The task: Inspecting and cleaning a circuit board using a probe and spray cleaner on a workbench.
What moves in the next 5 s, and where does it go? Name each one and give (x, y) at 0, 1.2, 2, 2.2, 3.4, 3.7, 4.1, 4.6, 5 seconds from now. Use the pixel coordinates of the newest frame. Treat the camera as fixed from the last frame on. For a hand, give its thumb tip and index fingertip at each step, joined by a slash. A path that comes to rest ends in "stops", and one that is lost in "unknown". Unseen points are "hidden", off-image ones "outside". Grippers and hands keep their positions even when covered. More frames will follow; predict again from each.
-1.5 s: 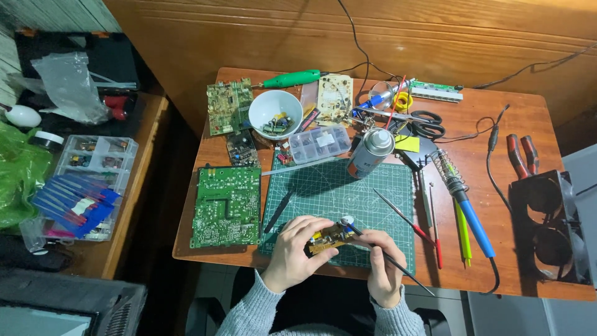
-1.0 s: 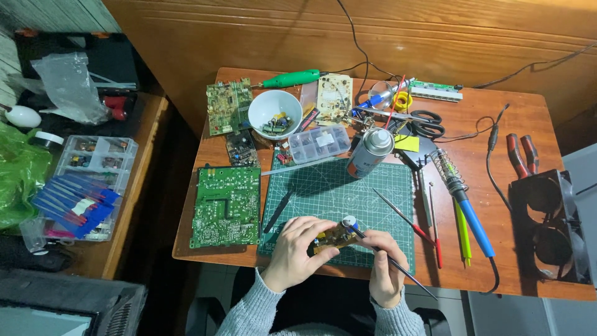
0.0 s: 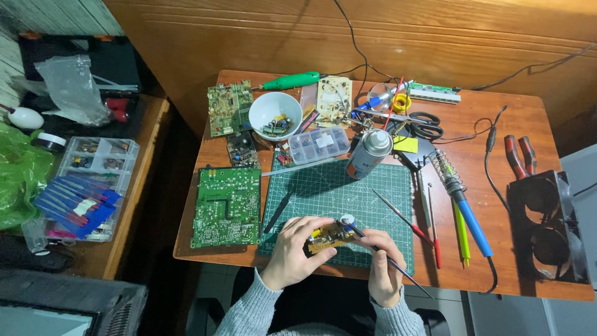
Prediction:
thin black brush probe: (389, 260) (377, 252) stops
right hand: (381, 251)/(362, 240) (359, 238)/(348, 234) (358, 242)/(345, 238) (356, 242)/(344, 238) (352, 240)/(343, 240) stops

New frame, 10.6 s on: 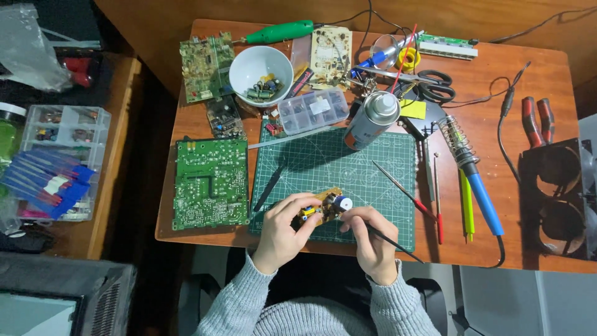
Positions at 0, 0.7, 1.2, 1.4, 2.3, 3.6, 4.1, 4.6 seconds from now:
small tan circuit board: (322, 207) (323, 208) (314, 200) (305, 193) (305, 190) (304, 180) (301, 176) (301, 176)
thin black brush probe: (382, 236) (376, 242) (377, 227) (369, 213) (352, 263) (346, 210) stops
spray can with red straw: (371, 120) (371, 120) (371, 120) (371, 120) (371, 120) (371, 120) (432, 235) (364, 248)
left hand: (318, 214)/(319, 203) (320, 216)/(320, 200) (311, 209)/(304, 189) (305, 206)/(295, 186) (295, 201)/(297, 190) (302, 196)/(295, 183) stops
right hand: (357, 216)/(343, 217) (353, 221)/(338, 223) (368, 208)/(359, 201) (364, 197)/(357, 188) (333, 240)/(330, 253) (356, 127)/(418, 87) (486, 266)/(432, 216) (343, 256)/(353, 216)

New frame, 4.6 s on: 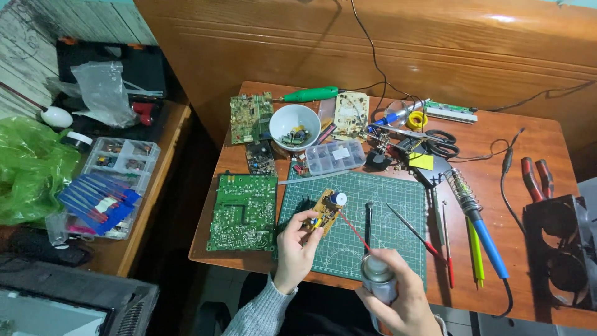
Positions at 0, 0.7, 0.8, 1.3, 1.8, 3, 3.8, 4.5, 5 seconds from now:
thin black brush probe: (368, 233) (368, 233) (368, 233) (368, 233) (368, 233) (368, 233) (368, 233) (381, 237) (375, 243)
spray can with red straw: (380, 283) (380, 283) (380, 284) (380, 287) (381, 288) (408, 253) (387, 175) stops
left hand: (321, 229)/(319, 216) (323, 231)/(323, 209) (322, 230)/(322, 209) (324, 231)/(321, 209) (324, 231)/(320, 209) (323, 231)/(313, 206) (323, 229)/(310, 200) (322, 232)/(314, 204) (323, 233)/(318, 204)
right hand: (360, 288)/(370, 250) (361, 291)/(373, 256) (361, 292)/(373, 258) (362, 295)/(374, 261) (360, 295)/(374, 261) (407, 250)/(429, 216) (392, 206)/(409, 202) (382, 245)/(370, 225) (361, 238)/(353, 231)

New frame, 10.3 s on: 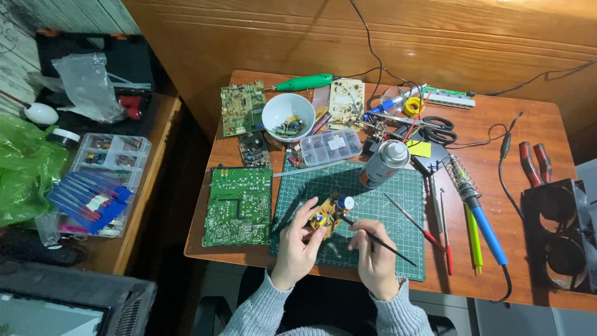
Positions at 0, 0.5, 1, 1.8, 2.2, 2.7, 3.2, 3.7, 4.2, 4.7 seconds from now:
thin black brush probe: (378, 241) (371, 242) (375, 244) (376, 244) (375, 242) (373, 248) (374, 248) (373, 248) (373, 247) (368, 250)
right hand: (362, 231)/(353, 228) (357, 234)/(347, 233) (359, 234)/(349, 230) (363, 234)/(351, 230) (362, 232)/(349, 237) (358, 235)/(345, 229) (361, 238)/(348, 232) (359, 237)/(345, 234) (359, 236)/(345, 232) (356, 241)/(341, 244)

